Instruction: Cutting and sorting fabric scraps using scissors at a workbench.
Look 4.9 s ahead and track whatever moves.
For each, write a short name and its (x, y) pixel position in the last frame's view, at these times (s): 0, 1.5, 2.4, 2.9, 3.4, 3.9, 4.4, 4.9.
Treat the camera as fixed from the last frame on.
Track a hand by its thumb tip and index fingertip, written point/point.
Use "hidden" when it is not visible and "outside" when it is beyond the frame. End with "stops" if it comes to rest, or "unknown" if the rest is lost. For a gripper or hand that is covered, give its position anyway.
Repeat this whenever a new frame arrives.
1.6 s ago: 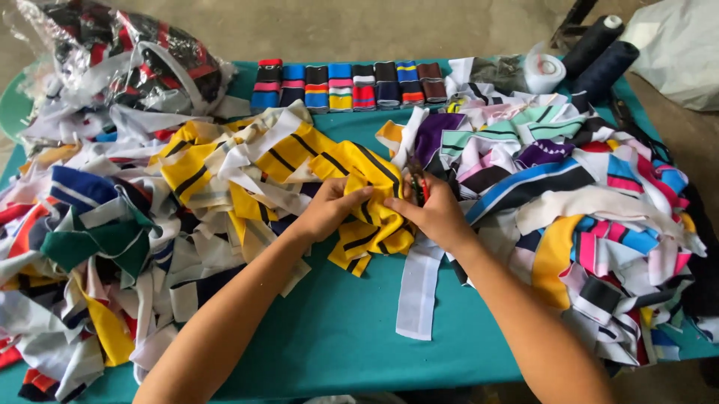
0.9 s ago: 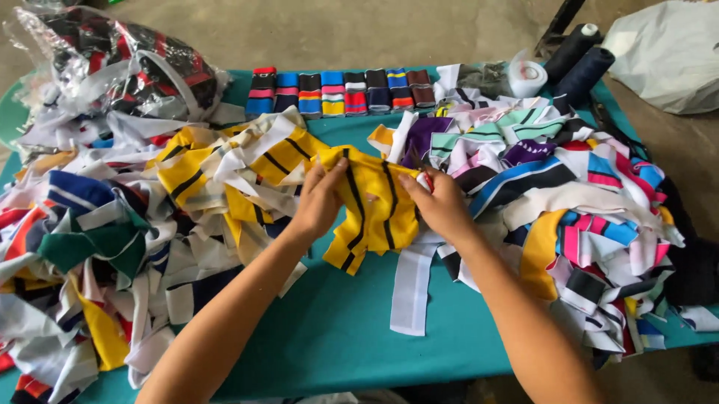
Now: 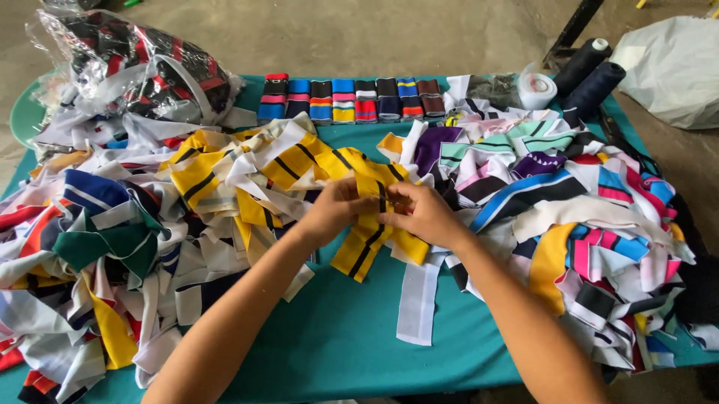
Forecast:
left hand: (387, 200)/(386, 193) (362, 179)/(325, 119) (387, 203)/(344, 129) (391, 202)/(343, 126) (391, 204)/(344, 128) (393, 209)/(348, 129) (396, 215)/(358, 133) (395, 222)/(364, 134)
right hand: (372, 220)/(377, 200) (397, 192)/(402, 244) (407, 186)/(397, 219) (408, 189)/(396, 219) (410, 193)/(399, 221) (412, 193)/(398, 216) (413, 195)/(394, 213) (414, 193)/(399, 221)

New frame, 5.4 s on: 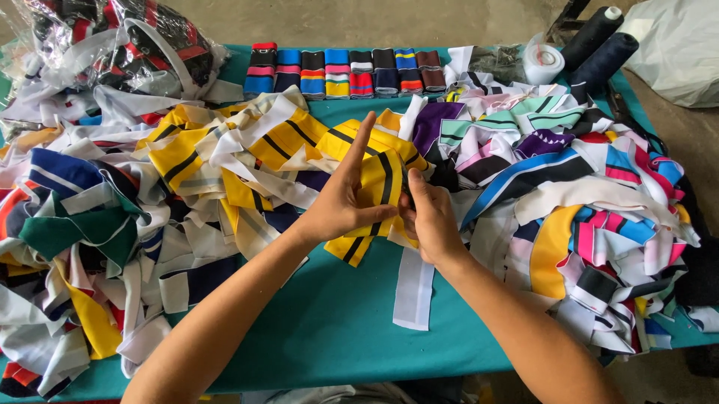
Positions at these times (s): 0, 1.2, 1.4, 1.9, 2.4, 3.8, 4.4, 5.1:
yellow fabric strips with black stripes: (375, 180) (375, 182) (376, 183) (371, 188) (377, 188) (361, 188) (368, 170) (364, 168)
red-handled thread snips: (407, 195) (404, 188) (403, 191) (437, 169) (438, 175) (410, 196) (445, 137) (394, 177)
left hand: (397, 213)/(371, 112) (395, 218)/(382, 120) (396, 218)/(384, 122) (366, 161)/(382, 136) (374, 152)/(380, 203) (319, 148)/(326, 151) (357, 121)/(356, 149) (376, 148)/(351, 166)
right hand: (415, 171)/(401, 205) (411, 171)/(398, 206) (407, 172)/(401, 209) (391, 171)/(401, 154) (405, 174)/(407, 160) (382, 206)/(388, 192) (414, 136)/(432, 122) (394, 154)/(398, 193)

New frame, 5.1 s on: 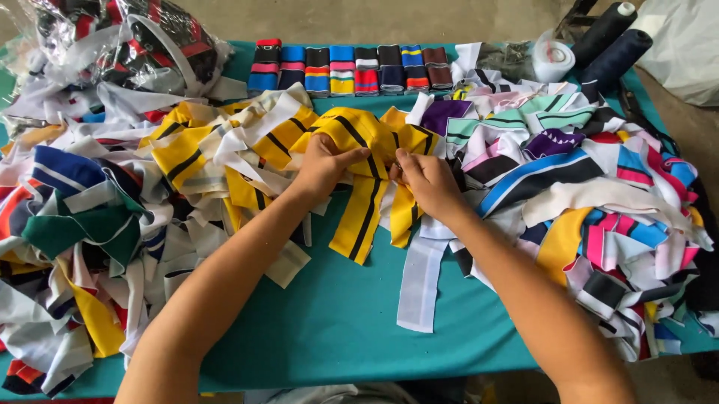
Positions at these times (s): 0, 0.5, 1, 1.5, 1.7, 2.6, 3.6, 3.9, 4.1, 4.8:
left hand: (381, 142)/(356, 160) (391, 146)/(358, 157) (394, 155)/(362, 162) (390, 157)/(364, 154) (388, 156)/(365, 143) (387, 168)/(369, 139) (388, 173)/(372, 141) (388, 172)/(372, 140) (389, 175)/(374, 142) (392, 183)/(380, 149)

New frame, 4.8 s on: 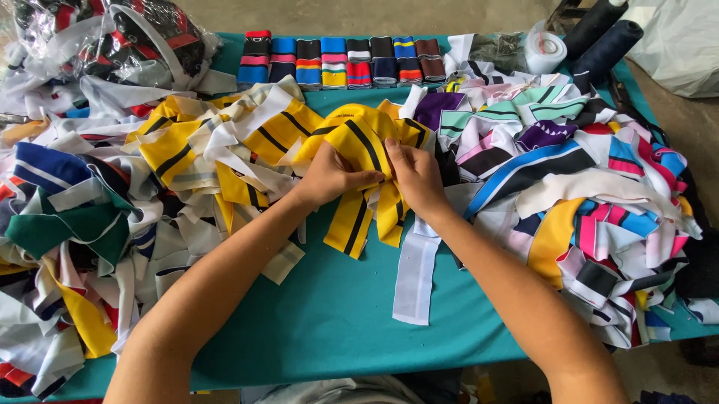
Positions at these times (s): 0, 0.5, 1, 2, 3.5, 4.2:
left hand: (387, 177)/(374, 143) (386, 185)/(376, 149) (386, 190)/(380, 154) (384, 198)/(384, 157) (385, 203)/(379, 170) (386, 199)/(378, 164)
right hand: (387, 140)/(394, 180) (388, 138)/(395, 180) (388, 139)/(394, 180) (392, 139)/(392, 175) (387, 143)/(392, 179) (406, 137)/(403, 170)

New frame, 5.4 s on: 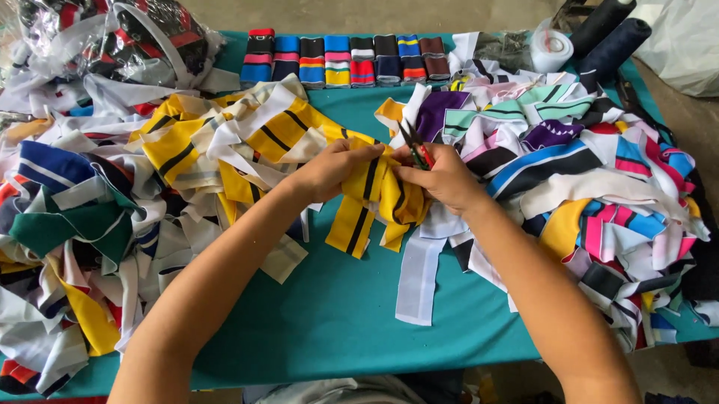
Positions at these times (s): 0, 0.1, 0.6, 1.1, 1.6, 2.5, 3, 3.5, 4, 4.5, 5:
yellow fabric strips with black stripes: (377, 187) (377, 184) (381, 153) (378, 173) (379, 158) (374, 149) (374, 150) (378, 150) (381, 153) stops
red-handled thread snips: (417, 150) (420, 150) (441, 138) (421, 161) hidden hidden hidden hidden hidden hidden (413, 174)
left hand: (387, 142)/(386, 162) (381, 143)/(378, 162) (357, 114)/(360, 103) (372, 129)/(372, 134) (356, 108)/(366, 103) (394, 157)/(377, 116) (396, 158)/(378, 117) (398, 167)/(383, 122) (404, 178)/(391, 126) (406, 181)/(395, 128) (407, 188)/(398, 131)
right hand: (387, 171)/(389, 154) (398, 164)/(397, 149) (409, 142)/(420, 143) (398, 162)/(403, 151) (442, 131)/(417, 143) (400, 143)/(380, 175) (402, 140)/(382, 170) (406, 139)/(385, 166) (411, 136)/(391, 160) (413, 132)/(391, 152) (416, 138)/(390, 145)

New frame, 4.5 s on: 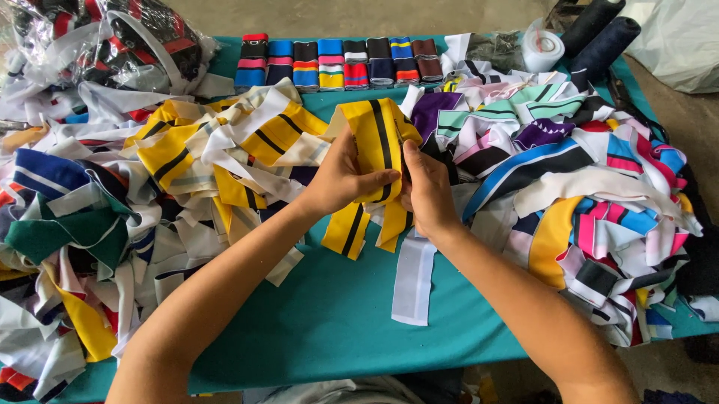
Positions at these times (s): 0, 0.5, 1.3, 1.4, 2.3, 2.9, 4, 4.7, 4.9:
yellow fabric strips with black stripes: (376, 156) (378, 157) (376, 155) (378, 158) (382, 161) (384, 165) (362, 142) (363, 178) (361, 180)
red-handled thread snips: hidden (407, 174) (407, 173) (408, 174) (411, 175) (414, 174) (443, 149) (404, 166) (416, 169)
left hand: (401, 182)/(388, 129) (401, 188)/(392, 132) (398, 186)/(388, 130) (398, 190)/(390, 132) (400, 199)/(397, 138) (402, 203)/(401, 140) (322, 111)/(343, 117) (354, 154)/(354, 170) (360, 152)/(363, 178)
right hand: (406, 132)/(384, 153) (409, 138)/(384, 146) (411, 131)/(385, 154) (407, 133)/(385, 153) (412, 140)/(391, 146) (422, 137)/(394, 159) (423, 143)/(433, 137) (385, 166)/(390, 158) (392, 162)/(400, 150)

